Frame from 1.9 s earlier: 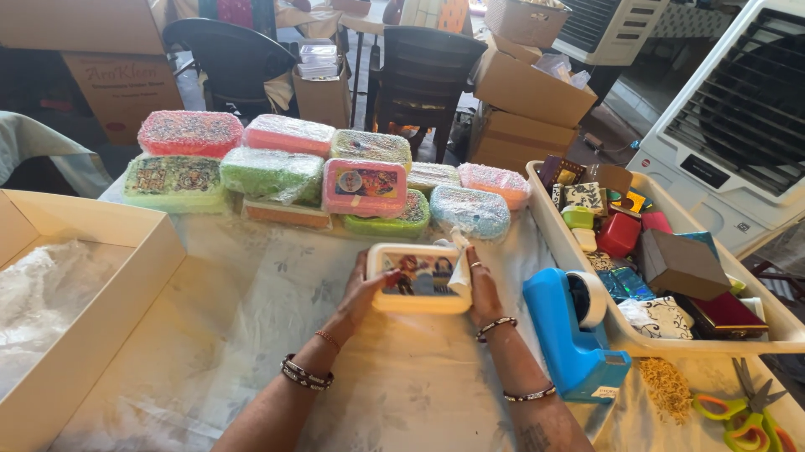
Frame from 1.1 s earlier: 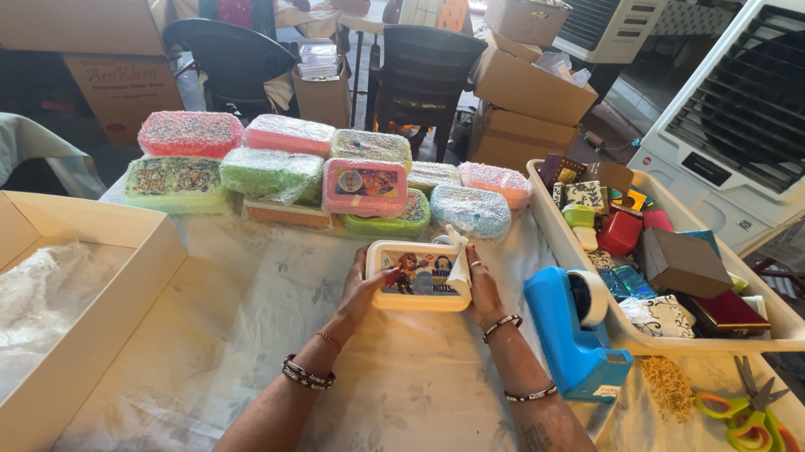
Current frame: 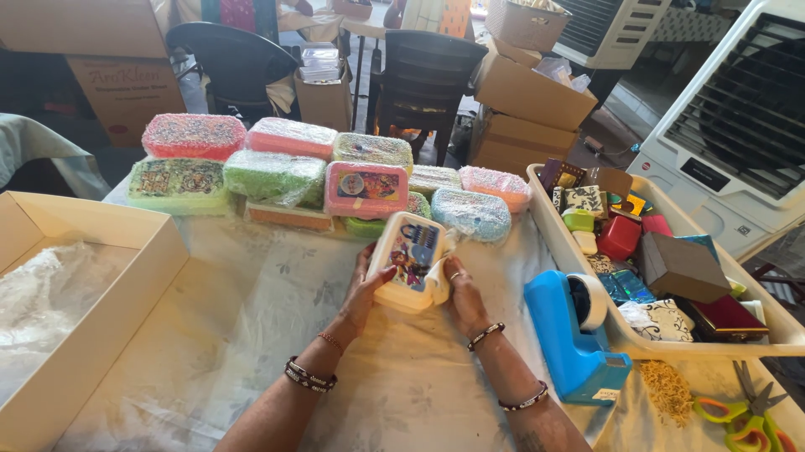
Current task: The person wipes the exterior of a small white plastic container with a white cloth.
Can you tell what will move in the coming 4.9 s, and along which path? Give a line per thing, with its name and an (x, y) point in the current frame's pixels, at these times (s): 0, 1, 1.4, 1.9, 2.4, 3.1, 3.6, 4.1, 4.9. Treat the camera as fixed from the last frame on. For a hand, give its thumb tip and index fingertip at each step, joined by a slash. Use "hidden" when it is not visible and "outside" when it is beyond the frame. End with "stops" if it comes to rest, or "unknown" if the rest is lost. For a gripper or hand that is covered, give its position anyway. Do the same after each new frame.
white plastic lunch box with cartoon lid: (410, 261) (414, 269) (428, 288) (414, 274) (422, 278) (437, 274) (451, 268) (438, 276) (440, 280)
white cloth: (441, 255) (462, 258) (462, 250) (445, 253) (453, 247) (485, 256) (401, 270) (479, 246) (447, 244)
left hand: (394, 268)/(381, 241) (377, 255)/(360, 238) (403, 273)/(401, 257) (416, 296)/(400, 253) (427, 304)/(409, 262) (425, 302)/(406, 259) (418, 305)/(409, 273) (430, 308)/(414, 266) (429, 312)/(413, 271)
right hand: (453, 257)/(436, 251) (465, 270)/(465, 247) (472, 267)/(472, 244) (440, 281)/(448, 252) (445, 266)/(442, 248) (490, 253)/(478, 255) (405, 300)/(404, 264) (481, 252)/(475, 247) (436, 287)/(438, 260)

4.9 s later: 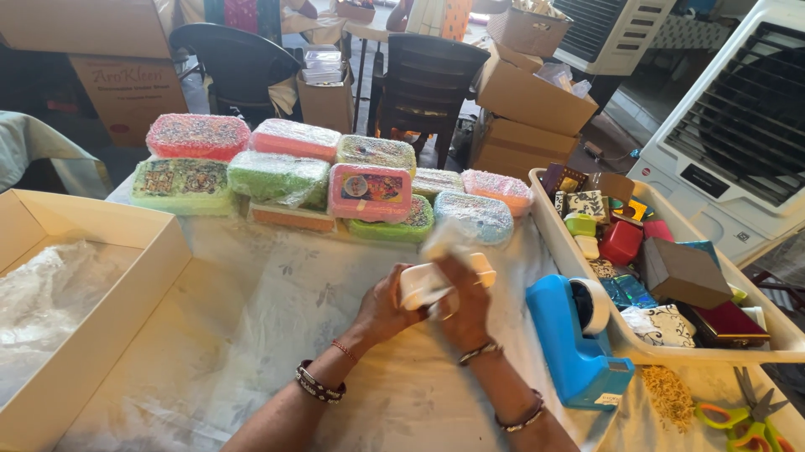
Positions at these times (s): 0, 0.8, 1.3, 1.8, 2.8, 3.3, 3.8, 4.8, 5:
white plastic lunch box with cartoon lid: (440, 280) (441, 277) (412, 268) (410, 268) (421, 264) (415, 274) (391, 252) (427, 287) (436, 283)
white cloth: (448, 244) (488, 257) (470, 274) (470, 272) (476, 269) (457, 268) (436, 262) (410, 268) (391, 266)
left hand: (429, 313)/(413, 271) (428, 307)/(409, 269) (388, 264)/(371, 234) (379, 258)/(375, 246) (394, 268)/(380, 256) (405, 278)/(402, 261) (390, 264)/(365, 238) (405, 285)/(395, 256) (402, 282)/(392, 260)
right hand: (437, 287)/(438, 260) (494, 255)/(478, 252) (471, 268)/(457, 251) (472, 263)/(458, 251) (480, 254)/(460, 246) (460, 266)/(441, 258) (433, 266)/(419, 272) (401, 301)/(408, 264) (393, 303)/(387, 266)

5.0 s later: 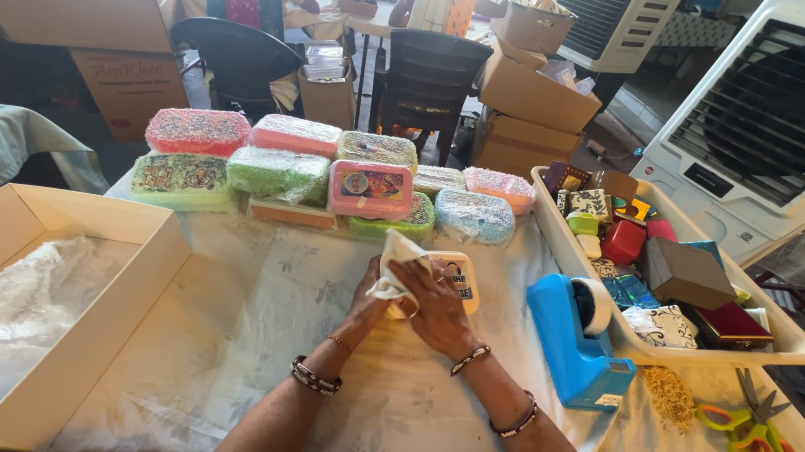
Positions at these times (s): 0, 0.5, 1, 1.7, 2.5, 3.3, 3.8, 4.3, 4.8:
white plastic lunch box with cartoon lid: (440, 281) (430, 283) (398, 255) (400, 258) (417, 263) (396, 261) (430, 271) (412, 277) (426, 285)
white cloth: (396, 264) (468, 246) (454, 266) (454, 267) (471, 248) (438, 258) (473, 247) (427, 264) (452, 246)
left hand: (406, 280)/(396, 257) (412, 276)/(401, 255) (374, 252)/(362, 237) (374, 255)/(362, 240) (385, 257)/(376, 253) (378, 259)/(363, 238) (384, 256)/(388, 250) (413, 284)/(395, 238) (412, 279)/(398, 252)
right hand: (397, 301)/(392, 263) (476, 251)/(465, 248) (458, 255)/(439, 256) (459, 256)/(436, 260) (478, 249)/(456, 248) (435, 268)/(419, 263) (475, 251)/(472, 242) (415, 296)/(432, 253) (451, 260)/(455, 250)

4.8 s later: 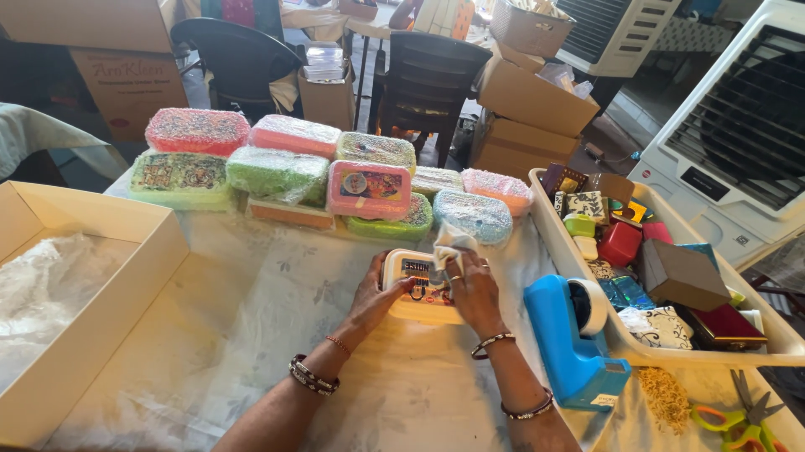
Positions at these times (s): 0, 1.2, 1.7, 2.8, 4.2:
white plastic lunch box with cartoon lid: (425, 285) (451, 266) (430, 277) (427, 282) (421, 273)
white cloth: (452, 246) (417, 259) (462, 241) (468, 253) (478, 260)
left hand: (412, 280)/(398, 252) (429, 295)/(409, 263) (434, 305)/(411, 259) (401, 270)/(396, 257) (391, 262)/(387, 249)
right hand: (451, 260)/(454, 251) (422, 286)/(421, 261) (462, 260)/(458, 247) (481, 258)/(464, 247) (472, 261)/(460, 249)

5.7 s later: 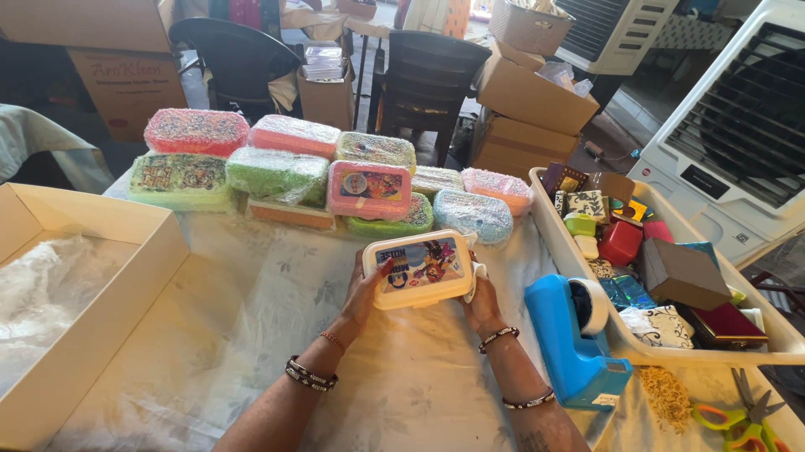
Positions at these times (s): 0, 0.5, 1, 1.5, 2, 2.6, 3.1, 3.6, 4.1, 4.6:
white plastic lunch box with cartoon lid: (419, 269) (419, 269) (418, 270) (420, 275) (428, 289) (426, 289) (426, 290) (410, 267) (425, 286) (415, 273)
white cloth: (475, 267) (476, 271) (475, 272) (475, 261) (466, 252) (466, 252) (466, 252) (466, 280) (467, 250) (472, 268)
left hand: (387, 260)/(381, 246) (390, 262)/(383, 249) (388, 262)/(381, 249) (388, 262)/(387, 251) (398, 270)/(399, 259) (398, 270)/(398, 259) (398, 272)/(397, 259) (380, 259)/(375, 246) (396, 269)/(394, 257) (383, 260)/(381, 250)
right hand: (464, 270)/(461, 249) (471, 265)/(462, 250) (475, 267)/(462, 253) (465, 268)/(457, 253) (484, 260)/(462, 251) (483, 265)/(465, 252) (477, 257)/(454, 256) (463, 274)/(453, 257) (480, 261)/(464, 249) (456, 270)/(452, 253)

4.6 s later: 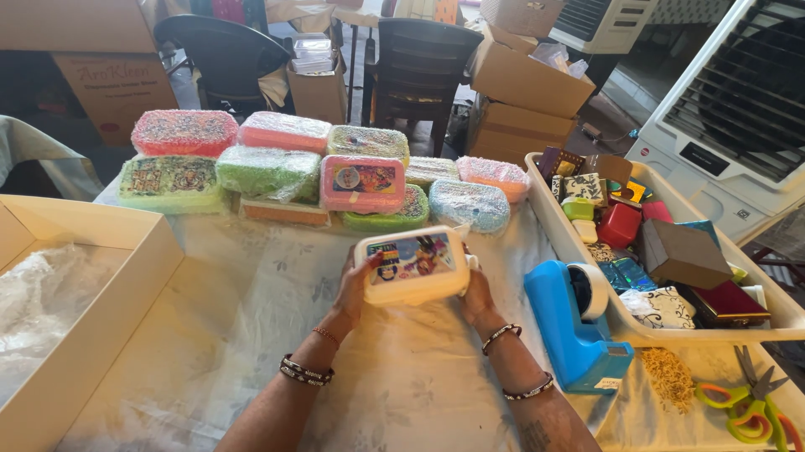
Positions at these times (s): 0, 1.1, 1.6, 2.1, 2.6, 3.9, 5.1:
white plastic lunch box with cartoon lid: (413, 265) (421, 274) (418, 271) (398, 254) (411, 263) (393, 251) (421, 271)
white cloth: (469, 257) (469, 241) (470, 242) (451, 267) (469, 258) (434, 267) (460, 284)
left hand: (379, 254)/(377, 243) (390, 259)/(387, 248) (386, 258)/(385, 251) (363, 248)/(362, 242) (376, 252)/(374, 243) (373, 254)/(383, 245) (407, 276)/(404, 252)
right hand: (454, 260)/(449, 243) (465, 257)/(453, 247) (463, 254)/(451, 245) (452, 251)/(433, 246) (454, 259)/(448, 248) (436, 258)/(416, 261) (464, 252)/(444, 244)

